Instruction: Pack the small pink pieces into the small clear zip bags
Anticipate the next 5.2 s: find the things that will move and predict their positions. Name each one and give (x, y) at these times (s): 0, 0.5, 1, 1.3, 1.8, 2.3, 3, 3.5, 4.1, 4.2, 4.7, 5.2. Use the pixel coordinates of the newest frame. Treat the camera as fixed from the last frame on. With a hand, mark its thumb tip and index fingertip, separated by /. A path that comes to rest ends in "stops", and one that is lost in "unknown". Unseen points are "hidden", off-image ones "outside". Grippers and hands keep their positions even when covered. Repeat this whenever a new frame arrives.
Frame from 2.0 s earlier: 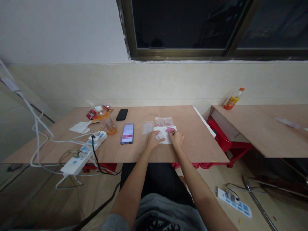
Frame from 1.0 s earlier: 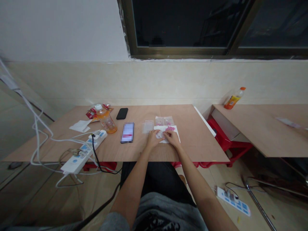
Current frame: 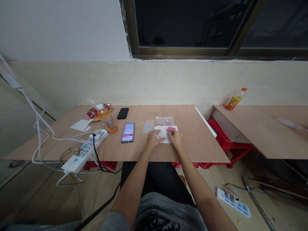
small clear zip bag: (161, 134) (161, 135) (162, 137) (162, 141) (160, 131) (160, 132) (162, 134) stops
left hand: (164, 139)/(161, 131) (164, 139)/(161, 131) (164, 141)/(161, 133) (164, 145)/(161, 137) (165, 135)/(161, 129) (164, 134)/(159, 129) (166, 138)/(162, 131) stops
right hand: (169, 132)/(169, 132) (165, 132)/(165, 136) (167, 140)/(164, 134) (167, 143)/(164, 137) (164, 128)/(163, 123) (164, 131)/(162, 125) (172, 136)/(172, 134) (172, 135)/(171, 135) (168, 134)/(167, 134) (170, 135)/(169, 135) stops

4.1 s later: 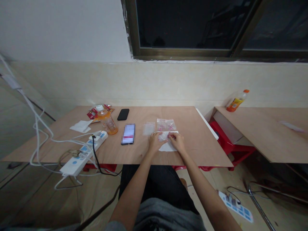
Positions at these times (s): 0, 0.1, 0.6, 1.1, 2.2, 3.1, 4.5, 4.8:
left hand: (167, 140)/(162, 133) (167, 140)/(162, 133) (167, 140)/(163, 133) (167, 140)/(163, 133) (166, 140)/(162, 134) (166, 141)/(162, 134) (166, 131)/(161, 129) (164, 131)/(161, 130)

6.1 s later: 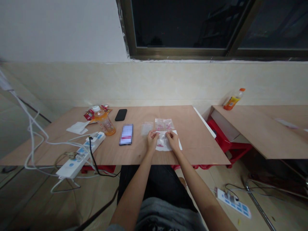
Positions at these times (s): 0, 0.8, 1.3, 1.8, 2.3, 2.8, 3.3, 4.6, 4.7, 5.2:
small clear zip bag: (161, 140) (161, 140) (163, 139) (163, 139) (162, 139) (162, 140) (162, 140) (159, 125) stops
left hand: (159, 133)/(156, 132) (159, 133)/(156, 130) (162, 135)/(161, 133) (161, 134)/(157, 132) (161, 134)/(156, 133) (162, 135)/(157, 132) (162, 135)/(156, 131) (155, 131)/(151, 128) (155, 131)/(151, 128) (156, 132)/(154, 129)
right hand: (167, 134)/(166, 136) (165, 134)/(165, 136) (168, 132)/(167, 135) (167, 133)/(167, 136) (164, 135)/(164, 137) (164, 135)/(163, 137) (163, 135)/(164, 139) (161, 121)/(161, 120) (162, 121)/(161, 118) (159, 122)/(158, 120)

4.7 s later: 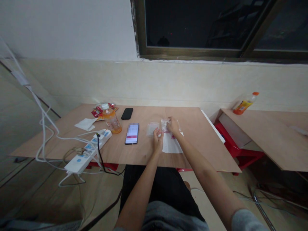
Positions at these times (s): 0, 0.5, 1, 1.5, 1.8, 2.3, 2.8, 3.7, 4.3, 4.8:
small clear zip bag: hidden hidden hidden hidden hidden (155, 128) (157, 126) (165, 135) stops
left hand: (162, 132)/(158, 128) (163, 133)/(160, 130) (164, 133)/(162, 132) (164, 133)/(163, 132) (164, 133)/(164, 132) (154, 129)/(151, 128) (154, 128)/(153, 126) (165, 135)/(157, 127) (163, 133)/(159, 127) (163, 133)/(158, 127)
right hand: (168, 122)/(168, 118) (165, 123)/(165, 121) (166, 120)/(166, 119) (165, 121)/(165, 121) (166, 121)/(166, 118) (186, 137)/(184, 136) (186, 137)/(185, 136) (171, 137)/(172, 140) (172, 136)/(171, 140) (175, 135)/(175, 137)

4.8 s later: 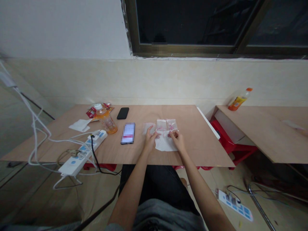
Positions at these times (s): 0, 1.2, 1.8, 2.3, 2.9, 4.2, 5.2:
left hand: (158, 132)/(153, 126) (158, 133)/(157, 128) (159, 133)/(158, 129) (158, 134)/(157, 129) (158, 134)/(157, 129) (164, 136)/(159, 129) (167, 141)/(163, 133)
right hand: (171, 133)/(170, 136) (176, 136)/(178, 136) (167, 134)/(167, 135) (176, 136)/(176, 136) (175, 137)/(176, 136) (167, 135)/(165, 134) (172, 132)/(170, 132)

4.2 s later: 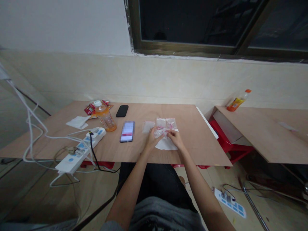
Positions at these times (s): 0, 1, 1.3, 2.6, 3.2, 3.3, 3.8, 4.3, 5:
right hand: (167, 134)/(165, 133) (171, 131)/(170, 131) (170, 130)/(171, 131) (178, 133)/(178, 132) (178, 133)/(178, 133) (177, 133)/(176, 133) (166, 135)/(165, 135) (174, 133)/(173, 134) (176, 134)/(177, 134)

